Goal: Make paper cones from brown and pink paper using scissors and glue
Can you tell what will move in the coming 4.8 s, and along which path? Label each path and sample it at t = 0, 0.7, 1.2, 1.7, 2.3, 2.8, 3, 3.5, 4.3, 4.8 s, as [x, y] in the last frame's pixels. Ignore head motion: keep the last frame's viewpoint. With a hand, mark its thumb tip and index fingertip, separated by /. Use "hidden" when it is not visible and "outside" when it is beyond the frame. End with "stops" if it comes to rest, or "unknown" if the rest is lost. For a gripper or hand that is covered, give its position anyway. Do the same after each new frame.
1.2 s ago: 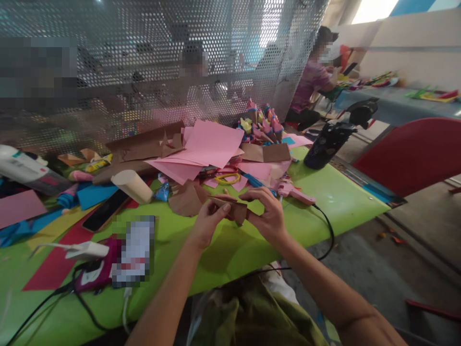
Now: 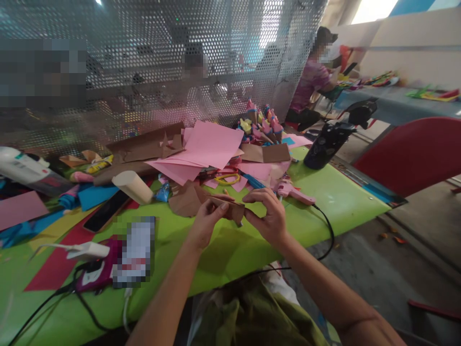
brown paper cone: [233, 210] [236, 211] [239, 213] [241, 216] [242, 217] [243, 216] [241, 216] [231, 198] [237, 196] [236, 196]
left hand: [228, 204]/[230, 202] [232, 209]/[232, 202] [231, 212]/[227, 202] [234, 215]/[229, 209] [235, 216]/[229, 211] [227, 207]/[228, 205] [227, 205]/[227, 207] [221, 200]/[216, 198] [227, 203]/[224, 197] [226, 201]/[222, 196]
right hand: [245, 206]/[243, 205] [240, 208]/[234, 205] [242, 207]/[239, 208] [234, 212]/[234, 211] [233, 212]/[233, 209] [236, 210]/[234, 210] [235, 211]/[230, 209] [253, 203]/[251, 194] [243, 200]/[244, 202] [244, 200]/[243, 202]

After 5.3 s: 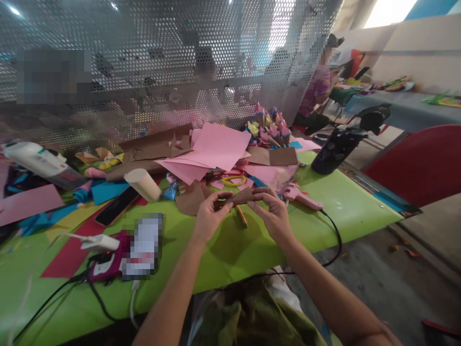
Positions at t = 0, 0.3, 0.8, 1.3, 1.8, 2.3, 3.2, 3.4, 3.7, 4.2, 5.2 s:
left hand: [235, 204]/[233, 196] [236, 206]/[235, 197] [238, 207]/[236, 199] [233, 202]/[229, 203] [232, 202]/[231, 204] [236, 204]/[233, 208] [239, 209]/[238, 211] [234, 209]/[237, 211] [238, 211]/[237, 190] [236, 204]/[236, 193] [234, 202]/[235, 194]
right hand: [248, 202]/[249, 202] [243, 203]/[247, 207] [243, 203]/[247, 206] [249, 200]/[248, 200] [249, 200]/[249, 202] [248, 202]/[248, 205] [243, 206]/[246, 209] [244, 205]/[247, 209] [248, 200]/[244, 200] [241, 204]/[239, 204] [239, 203]/[238, 204]

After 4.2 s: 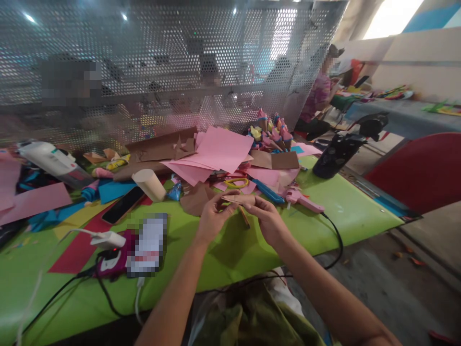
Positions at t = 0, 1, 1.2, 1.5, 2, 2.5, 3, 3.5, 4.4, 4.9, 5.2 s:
brown paper cone: [240, 200] [239, 201] [238, 202] [238, 205] [231, 205] [227, 210] [224, 211] [224, 215] [219, 191] [225, 192] [224, 194]
left hand: [240, 204]/[240, 194] [238, 202]/[239, 195] [238, 203]/[238, 194] [235, 200]/[235, 196] [228, 196]/[229, 187] [229, 198]/[233, 190] [228, 200]/[237, 191] [231, 205]/[243, 196] [218, 192]/[215, 193] stops
right hand: [245, 204]/[242, 204] [243, 204]/[242, 204] [244, 204]/[242, 204] [246, 206]/[244, 205] [305, 204]/[306, 195] [306, 208]/[303, 198] [294, 196]/[292, 189] [239, 200]/[241, 201] [234, 190]/[235, 192] [237, 185]/[236, 195] [235, 190]/[237, 196]

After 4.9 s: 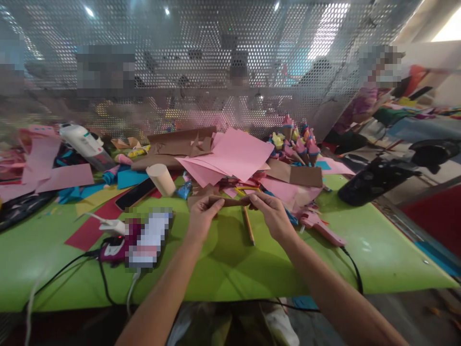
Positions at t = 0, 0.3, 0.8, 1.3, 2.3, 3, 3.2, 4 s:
brown paper cone: [233, 201] [232, 203] [233, 207] [233, 207] [233, 210] [234, 210] [234, 210] [232, 206]
left hand: [226, 200]/[224, 202] [226, 201]/[225, 203] [233, 205]/[233, 208] [231, 203]/[231, 208] [234, 208]/[233, 210] [235, 207]/[235, 211] [235, 207]/[236, 211] [233, 205]/[229, 206]
right hand: [248, 197]/[244, 206] [245, 202]/[246, 208] [242, 206]/[243, 211] [242, 206]/[242, 211] [240, 210]/[240, 215] [242, 207]/[239, 211] stops

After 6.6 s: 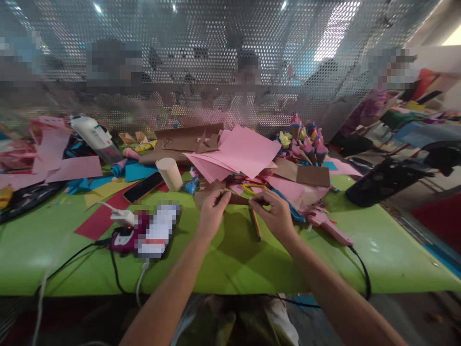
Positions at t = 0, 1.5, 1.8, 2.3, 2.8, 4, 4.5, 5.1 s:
brown paper cone: [237, 199] [247, 199] [241, 199] [244, 213] [239, 208] [249, 196] stops
left hand: [231, 192]/[232, 197] [246, 211]/[245, 205] [238, 210]/[239, 206] [238, 217]/[243, 210] [244, 211]/[236, 207] [242, 202]/[243, 206] [242, 202]/[240, 203] [245, 198]/[239, 209]
right hand: [251, 201]/[251, 205] [243, 209]/[248, 190] [242, 212]/[244, 200] [247, 222]/[243, 225] [248, 214]/[240, 206] [254, 203]/[255, 184] [253, 205]/[254, 185] [249, 209]/[254, 208]

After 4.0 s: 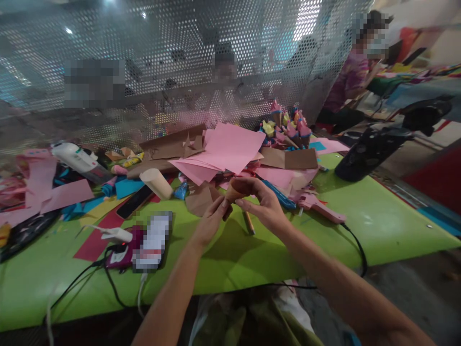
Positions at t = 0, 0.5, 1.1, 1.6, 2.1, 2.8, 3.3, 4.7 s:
left hand: [227, 202]/[232, 205] [227, 201]/[229, 202] [227, 197]/[227, 208] [232, 198]/[229, 212] [228, 197]/[227, 211] [228, 198]/[227, 208] [231, 200]/[229, 209] [239, 214]/[236, 196]
right hand: [235, 201]/[236, 182] [234, 203]/[234, 182] [233, 207]/[238, 206] [233, 213]/[232, 215] [233, 200]/[228, 203] [234, 200]/[229, 201] [231, 205]/[232, 205] [236, 210]/[228, 186]

